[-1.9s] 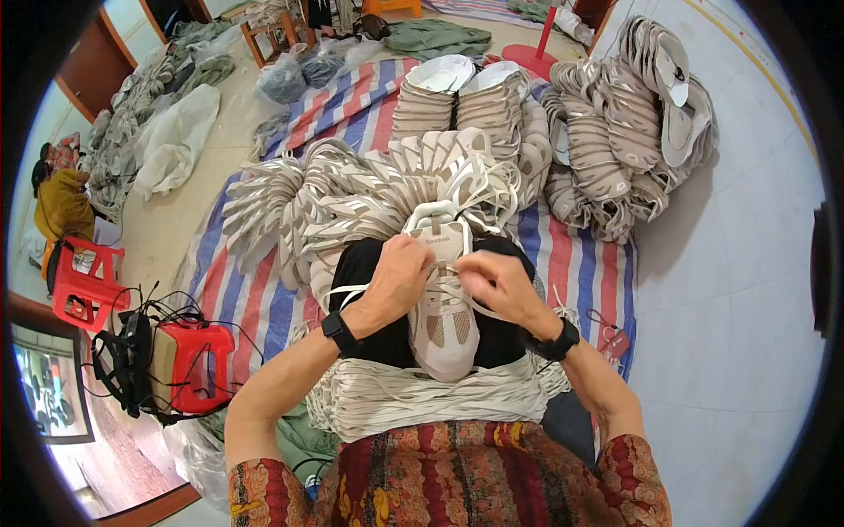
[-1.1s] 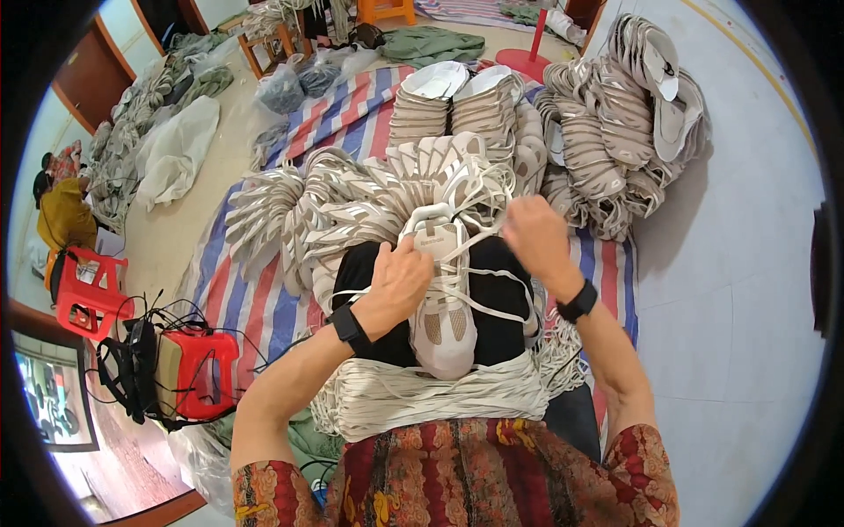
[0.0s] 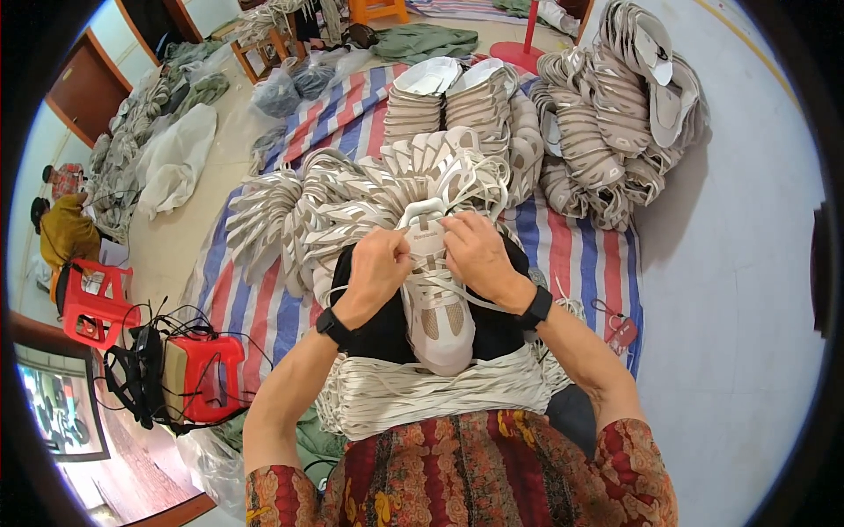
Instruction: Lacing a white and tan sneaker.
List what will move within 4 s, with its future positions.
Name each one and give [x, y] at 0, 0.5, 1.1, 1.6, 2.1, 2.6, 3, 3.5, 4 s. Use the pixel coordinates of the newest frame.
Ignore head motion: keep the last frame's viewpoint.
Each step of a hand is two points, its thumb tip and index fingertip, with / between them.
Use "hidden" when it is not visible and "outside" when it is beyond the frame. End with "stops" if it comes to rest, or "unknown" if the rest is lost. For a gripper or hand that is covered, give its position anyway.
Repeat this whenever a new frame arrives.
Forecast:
left hand: [399, 254]/[398, 251] [345, 261]/[343, 243] [403, 267]/[400, 259] [261, 267]/[255, 271] [396, 279]/[395, 268] [408, 279]/[404, 275] [403, 276]/[393, 270] [418, 254]/[420, 242] [409, 261]/[413, 245]
right hand: [457, 249]/[454, 231] [501, 290]/[492, 263] [529, 235]/[514, 223] [466, 258]/[458, 242] [472, 244]/[478, 241] [476, 260]/[477, 243] [452, 250]/[465, 266] [451, 235]/[449, 241] [457, 270]/[457, 261]

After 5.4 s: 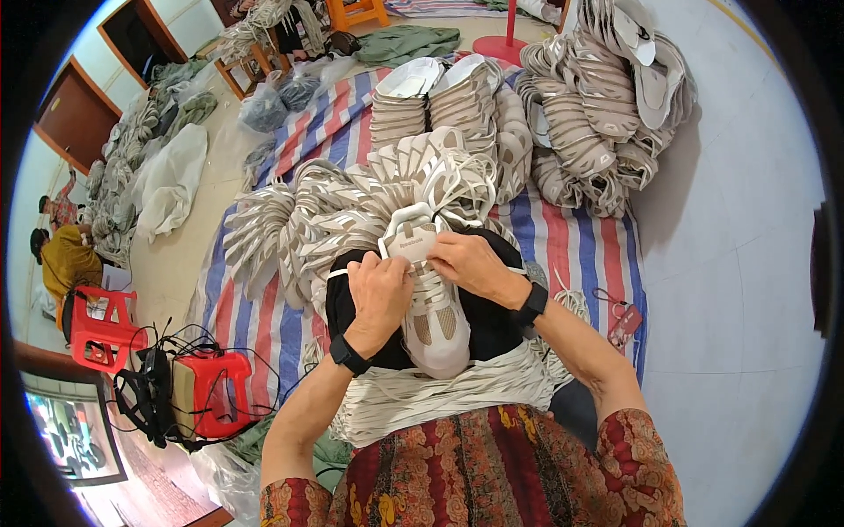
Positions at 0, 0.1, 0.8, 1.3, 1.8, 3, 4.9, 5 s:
left hand: [403, 275]/[405, 270] [402, 276]/[404, 271] [403, 270]/[399, 273] [415, 287]/[424, 272] [426, 277]/[424, 268] [430, 262]/[430, 256] [373, 279]/[373, 273] [374, 279]/[374, 276]
right hand: [433, 264]/[433, 257] [433, 263]/[434, 256] [427, 255]/[432, 258] [439, 309]/[445, 304] [443, 259]/[444, 250] [445, 257]/[439, 252] [439, 266]/[446, 265] [441, 265]/[446, 264]

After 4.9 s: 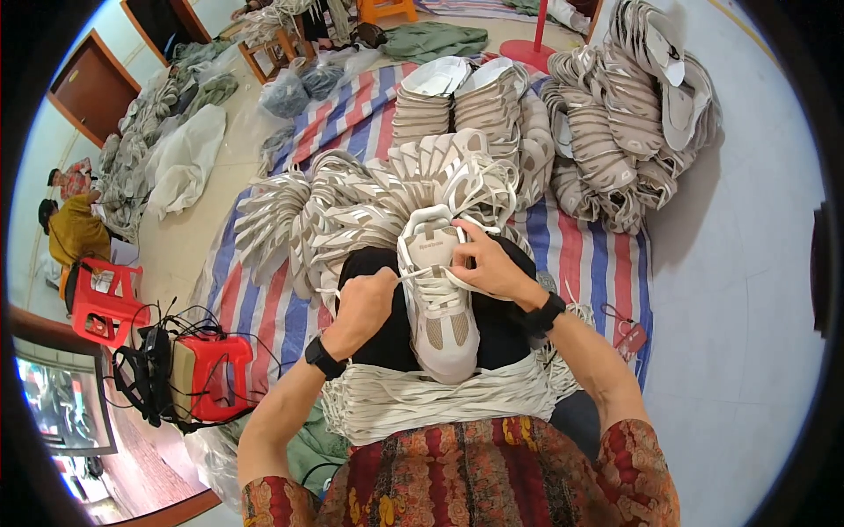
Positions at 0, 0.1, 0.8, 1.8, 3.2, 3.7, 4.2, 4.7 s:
left hand: [387, 277]/[387, 271] [388, 277]/[388, 274] [368, 292]/[368, 302] [226, 344]/[222, 335] [446, 256]/[450, 259] [400, 279]/[405, 281] [413, 281]/[413, 289] [412, 276]/[408, 276]
right hand: [455, 270]/[462, 270] [457, 269]/[462, 268] [496, 264]/[504, 276] [645, 276]/[652, 272] [461, 267]/[464, 266] [427, 259]/[424, 251] [429, 277]/[424, 269] [428, 274]/[430, 272]

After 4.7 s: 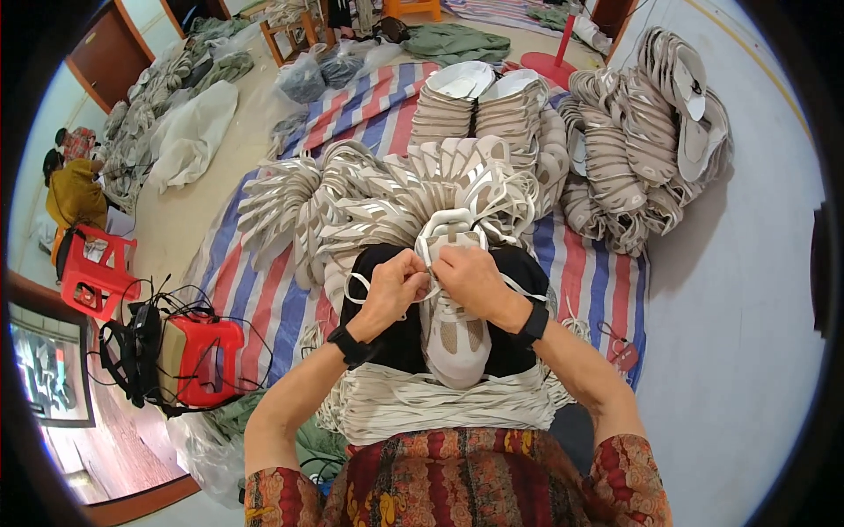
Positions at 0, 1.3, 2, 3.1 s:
off-white flat shoelace: [448, 294] [456, 283] [464, 286] [460, 276]
left hand: [425, 277]/[421, 277] [422, 283]/[424, 276] [468, 271]/[469, 266] [414, 259]/[411, 256]
right hand: [442, 277]/[445, 274] [469, 252]/[468, 246] [489, 273]/[480, 247] [517, 321]/[509, 281]

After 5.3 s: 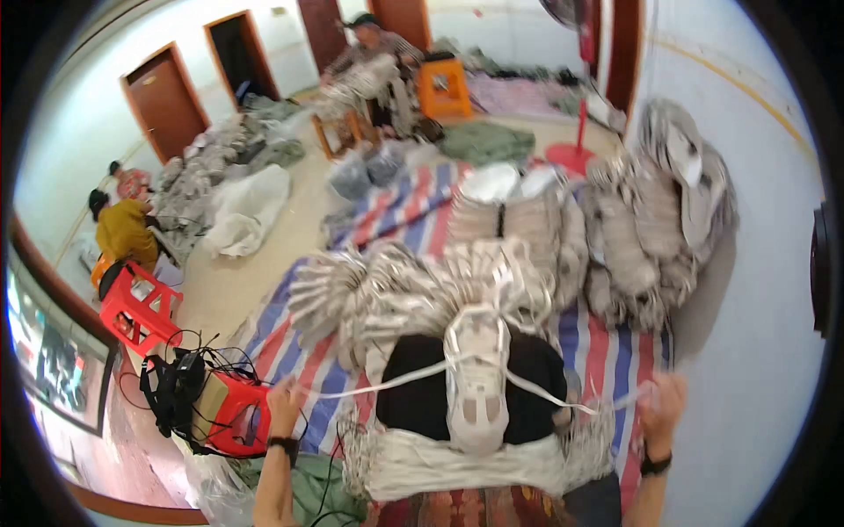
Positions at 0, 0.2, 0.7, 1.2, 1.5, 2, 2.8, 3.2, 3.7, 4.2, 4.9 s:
left hand: [293, 385]/[294, 381] [347, 334]/[349, 327] [472, 331]/[478, 336] [461, 332]/[467, 334] [440, 354]/[443, 358] [445, 355]/[444, 356] [446, 356]/[444, 353] [449, 334]/[446, 324] [491, 347]/[491, 343] [415, 329]/[412, 328] [434, 342]/[435, 325]
right hand: [651, 389]/[656, 378] [538, 356]/[539, 346] [499, 353]/[499, 354] [501, 345]/[502, 346] [467, 343]/[464, 338] [466, 356]/[461, 348] [588, 303]/[593, 305] [516, 344]/[507, 316] [505, 353]/[502, 331] [498, 349]/[497, 337] [537, 346]/[540, 340]

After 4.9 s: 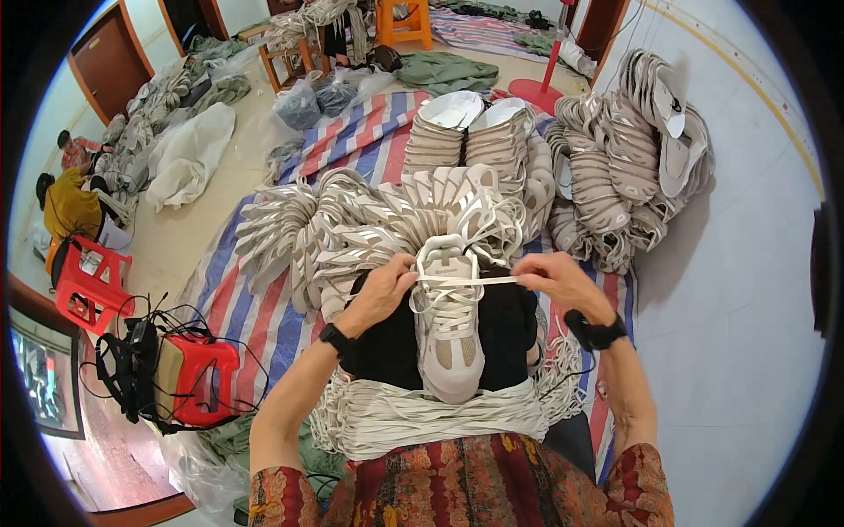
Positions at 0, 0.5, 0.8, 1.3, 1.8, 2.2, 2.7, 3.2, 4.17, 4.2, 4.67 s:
off-white flat shoelace: [448, 291] [449, 295] [448, 297] [448, 300] [450, 302] [439, 304] [440, 309] [444, 308] [454, 298] stops
left hand: [404, 275]/[405, 256] [301, 340]/[301, 337] [305, 282]/[307, 276] [432, 252]/[434, 252] [460, 260]/[463, 263] [408, 281]/[411, 283] [416, 284]/[417, 290] [421, 280]/[417, 277] [431, 260]/[426, 256] [439, 262]/[436, 258] [466, 271]/[466, 269]
right hand: [520, 282]/[522, 276] [610, 304]/[605, 293] [521, 296]/[522, 279] [477, 279]/[471, 283] [473, 274]/[474, 282] [435, 268]/[432, 265] [439, 279]/[434, 271] [440, 286]/[430, 276] [497, 268]/[500, 251] [494, 270]/[496, 255] [483, 275]/[484, 273]

